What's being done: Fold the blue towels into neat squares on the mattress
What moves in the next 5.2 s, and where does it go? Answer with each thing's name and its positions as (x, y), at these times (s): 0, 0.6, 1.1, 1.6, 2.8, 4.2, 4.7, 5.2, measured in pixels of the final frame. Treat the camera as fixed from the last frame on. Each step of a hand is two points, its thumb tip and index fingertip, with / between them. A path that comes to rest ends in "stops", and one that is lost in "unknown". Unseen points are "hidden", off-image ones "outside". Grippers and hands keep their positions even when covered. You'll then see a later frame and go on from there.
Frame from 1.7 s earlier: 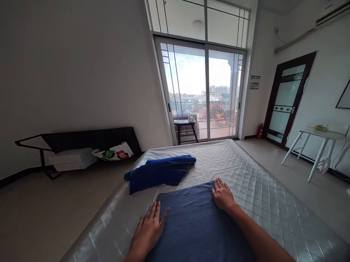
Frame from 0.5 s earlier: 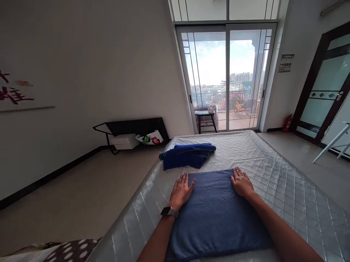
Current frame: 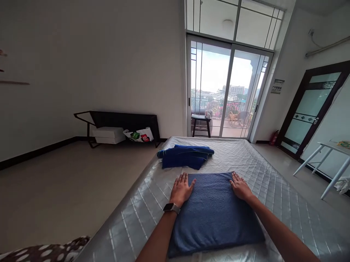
left hand: (194, 180)/(186, 174) (212, 185)/(208, 177) (211, 191)/(205, 182) (195, 192)/(186, 183) (212, 211)/(210, 197) (219, 228)/(216, 210) (188, 239)/(191, 222) (177, 255)/(179, 247)
right hand: (230, 181)/(232, 174) (229, 186)/(231, 178) (230, 186)/(231, 178) (233, 191)/(234, 181) (238, 208)/(238, 195) (240, 229)/(240, 210) (239, 228)/(239, 209) (240, 228)/(238, 211)

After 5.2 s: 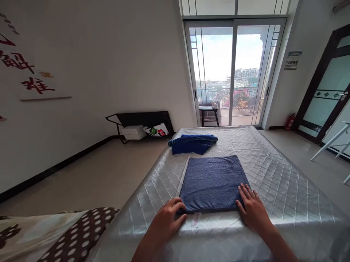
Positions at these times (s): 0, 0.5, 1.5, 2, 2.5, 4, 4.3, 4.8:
small grey-blue square towel: (214, 182) (214, 182) (215, 177) (219, 210) outside (236, 138) stops
left hand: (183, 213)/(186, 209) (182, 212)/(185, 213) (176, 202)/(183, 198) (152, 224)/(168, 217) (143, 214)/(156, 205) (219, 150)/(222, 150) (220, 149)/(222, 150) (189, 151)/(192, 144)
right hand: (236, 199)/(236, 187) (251, 207)/(246, 211) (259, 190)/(254, 188) (289, 213)/(276, 203) outside (258, 147)/(256, 147) stops

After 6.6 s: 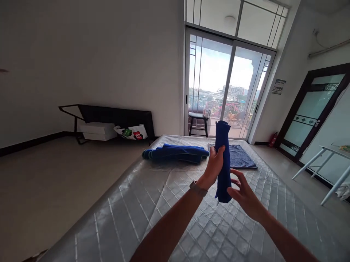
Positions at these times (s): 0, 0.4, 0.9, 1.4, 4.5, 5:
long royal blue towel: (223, 162) (239, 210) (239, 213) (234, 216) (274, 249) (213, 230)
left hand: (223, 145)/(220, 148) (231, 209)/(221, 189) (225, 226)/(221, 212) (219, 219)/(222, 204) (55, 153)/(77, 151) outside
right hand: (227, 185)/(228, 173) (232, 199)/(231, 192) (236, 203)/(228, 198) (236, 212)/(224, 195) outside/(328, 159) (306, 237)/(296, 240)

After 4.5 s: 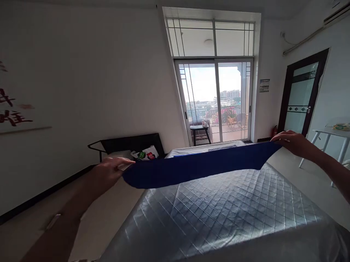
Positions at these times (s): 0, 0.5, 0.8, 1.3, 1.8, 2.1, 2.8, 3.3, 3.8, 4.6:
long royal blue towel: (201, 166) (209, 197) (215, 202) (212, 198) (211, 201) stops
left hand: (129, 162)/(131, 162) (147, 237)/(154, 230) unknown
right hand: (274, 137)/(270, 140) (272, 194)/(270, 199) (282, 206)/(280, 209) (245, 173)/(244, 172) (247, 175)/(246, 171) (247, 175)/(247, 171) (248, 177)/(248, 172) (248, 176)/(248, 171) (249, 176)/(249, 171) (247, 174)/(247, 169)

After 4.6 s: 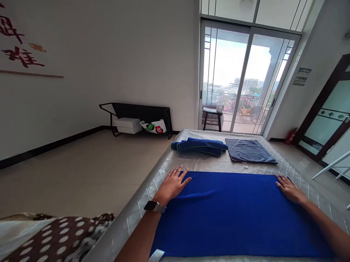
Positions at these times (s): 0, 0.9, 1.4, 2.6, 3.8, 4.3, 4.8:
right hand: (276, 182)/(274, 175) (256, 182)/(255, 174) (277, 181)/(279, 175) (277, 182)/(279, 175) (278, 182)/(278, 175) (238, 178)/(237, 169) (252, 183)/(251, 174)

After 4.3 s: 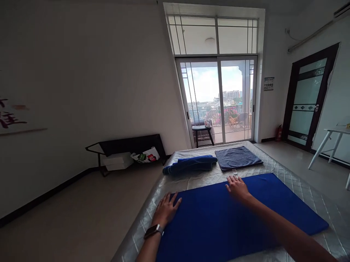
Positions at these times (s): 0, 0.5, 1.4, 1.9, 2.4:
left hand: (173, 203)/(174, 195) (176, 201)/(174, 192) (179, 198)/(176, 191) (177, 200)/(175, 192) (174, 201)/(175, 194)
right hand: (227, 184)/(227, 176) (242, 186)/(241, 178) (215, 195)/(216, 185) (261, 183)/(262, 178) (266, 179)/(266, 173)

